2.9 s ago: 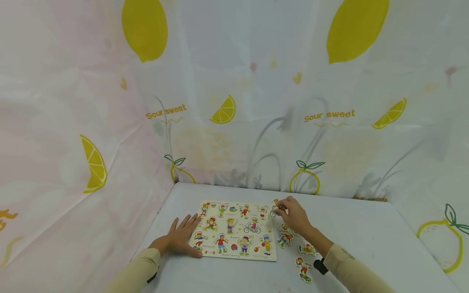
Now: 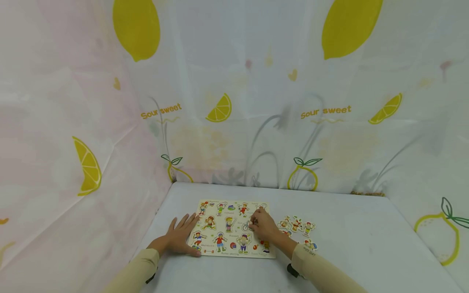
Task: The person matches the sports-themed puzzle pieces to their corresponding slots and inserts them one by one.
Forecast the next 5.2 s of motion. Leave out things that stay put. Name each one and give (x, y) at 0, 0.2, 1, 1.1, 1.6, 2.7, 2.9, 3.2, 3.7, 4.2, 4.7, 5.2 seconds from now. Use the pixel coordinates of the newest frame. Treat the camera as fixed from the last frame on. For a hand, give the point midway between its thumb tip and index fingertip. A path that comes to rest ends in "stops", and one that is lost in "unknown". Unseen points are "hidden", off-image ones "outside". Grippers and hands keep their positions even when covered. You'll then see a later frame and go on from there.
right hand: (246, 227) (246, 227) (246, 226) (247, 227) (244, 227) (248, 226) (251, 227) (258, 225) (277, 225) (292, 234) (290, 256) (293, 269)

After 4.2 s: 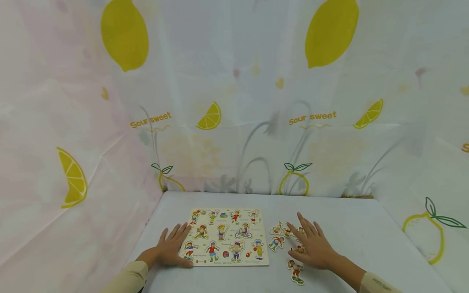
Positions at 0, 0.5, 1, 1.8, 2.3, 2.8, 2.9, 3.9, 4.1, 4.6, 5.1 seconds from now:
skateboarder puzzle piece: (296, 272) (296, 272) (297, 269) (296, 270) (288, 266) (278, 258) (277, 258) (273, 219) (272, 219) (269, 223) (267, 225)
right hand: (284, 238) (283, 262) (286, 275) (290, 269) (285, 263) (275, 258) (274, 259) (267, 218) (265, 219) (261, 222) (260, 223)

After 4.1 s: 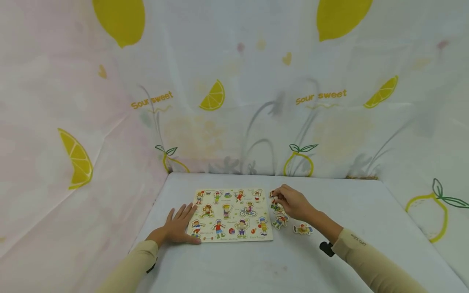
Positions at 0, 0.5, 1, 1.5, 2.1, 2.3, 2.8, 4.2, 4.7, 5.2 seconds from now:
skateboarder puzzle piece: (277, 201) (273, 205) (272, 207) (258, 208) (217, 219) (206, 222) (196, 227) stops
right hand: (270, 200) (266, 204) (265, 204) (253, 206) (211, 218) (201, 222) (191, 229) (187, 230) (189, 227) (189, 226)

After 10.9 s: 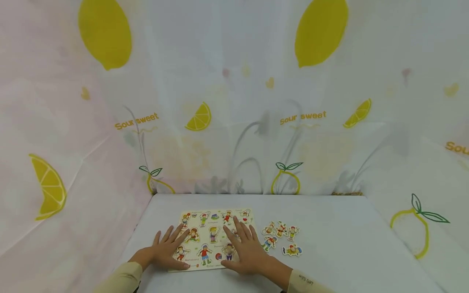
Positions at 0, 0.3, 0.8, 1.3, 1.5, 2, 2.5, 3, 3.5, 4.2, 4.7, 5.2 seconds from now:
blue-capped ball player puzzle piece: (292, 250) (292, 250) (292, 250) (292, 250) (292, 250) (292, 250) (292, 250) (292, 250) (294, 249) (293, 249) (291, 247) (282, 227)
right hand: (218, 245) (228, 243) (233, 244) (236, 241) (240, 240) (250, 241) (270, 244) (286, 248) (289, 253) (287, 253) (285, 248) (275, 226)

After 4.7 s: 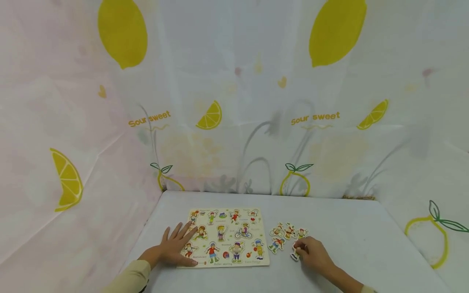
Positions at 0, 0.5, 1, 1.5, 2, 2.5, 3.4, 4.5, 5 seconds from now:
blue-capped ball player puzzle piece: (298, 249) (290, 228) (282, 214) (274, 217) (268, 223) (266, 229) (260, 248) stops
right hand: (293, 250) (283, 227) (276, 213) (268, 217) (261, 226) (258, 228) (253, 249) (253, 252) (256, 253)

